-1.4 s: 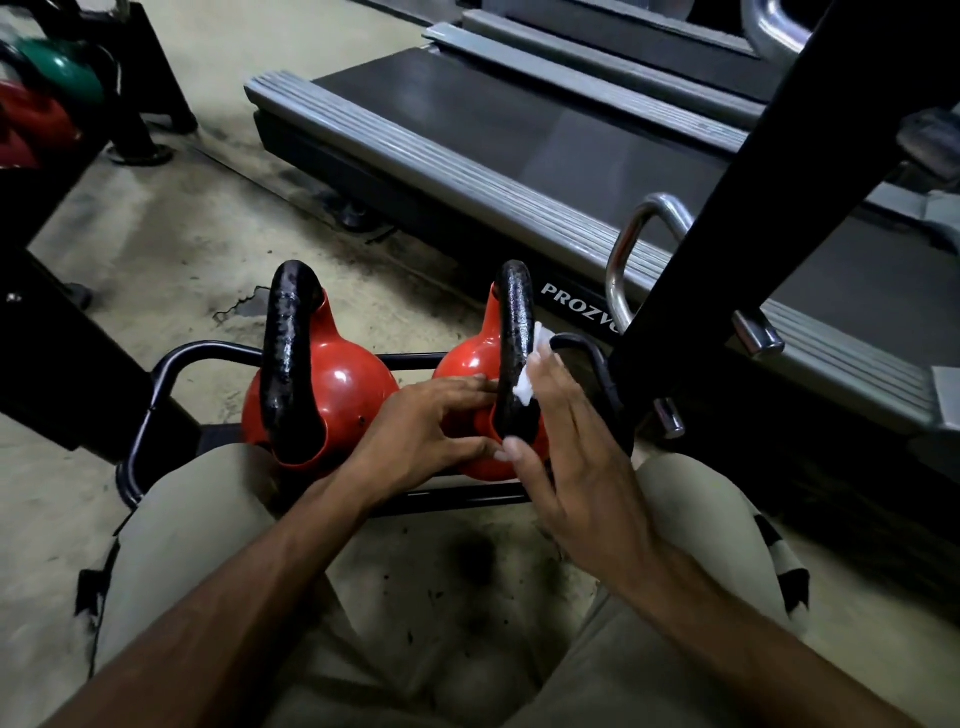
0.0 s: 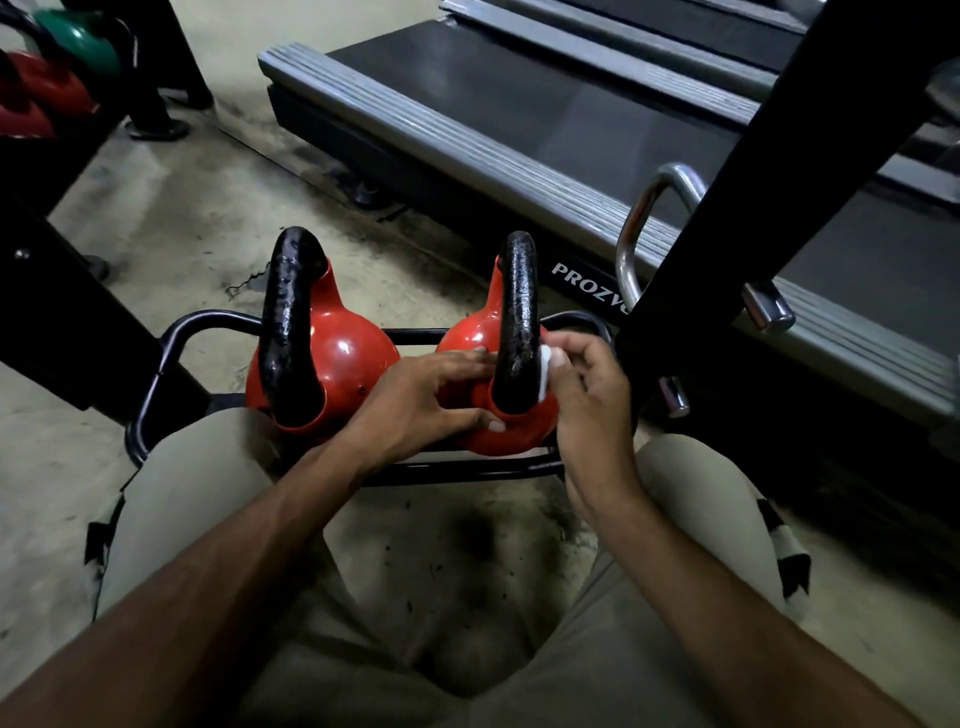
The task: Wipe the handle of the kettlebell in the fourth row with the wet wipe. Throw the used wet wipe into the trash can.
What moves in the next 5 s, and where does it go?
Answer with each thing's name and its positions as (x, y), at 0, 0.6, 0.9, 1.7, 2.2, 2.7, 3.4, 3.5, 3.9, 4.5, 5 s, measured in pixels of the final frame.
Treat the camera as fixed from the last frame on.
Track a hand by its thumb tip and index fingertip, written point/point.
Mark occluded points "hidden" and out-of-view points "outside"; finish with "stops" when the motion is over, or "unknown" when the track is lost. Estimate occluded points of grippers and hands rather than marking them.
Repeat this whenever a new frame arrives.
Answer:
white wet wipe: (545, 371) (528, 371) (513, 333) (533, 392) (491, 346) (492, 318) (517, 226) (507, 231) (489, 289) (656, 323) outside
left hand: (501, 427)/(504, 352) (499, 425)/(499, 352) (492, 412)/(501, 364) (504, 424)/(501, 352) (501, 427)/(501, 356) (503, 425)/(503, 351) (505, 425)/(503, 353) (506, 425)/(504, 354) (501, 419)/(502, 368) (648, 336)/(638, 269) outside
right hand: (549, 352)/(536, 345) (539, 403)/(528, 388) (499, 373)/(493, 368) (548, 402)/(544, 404) (531, 339)/(506, 322) (535, 322)/(503, 318) (507, 243)/(502, 229) (500, 239)/(488, 253) (482, 348)/(486, 354) (660, 276)/(642, 279) outside

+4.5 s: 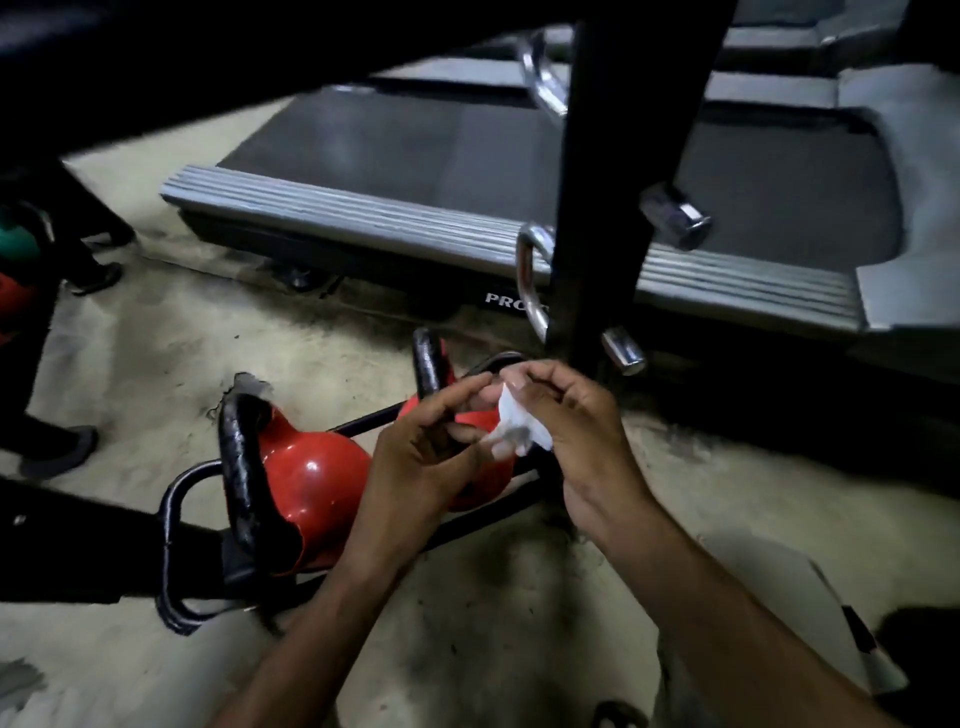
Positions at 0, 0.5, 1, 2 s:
white wet wipe: (519, 422) (882, 469) hidden outside
left hand: (505, 449)/(491, 383) (812, 411)/(824, 381) unknown
right hand: (513, 377)/(504, 378) (884, 462)/(869, 407) unknown

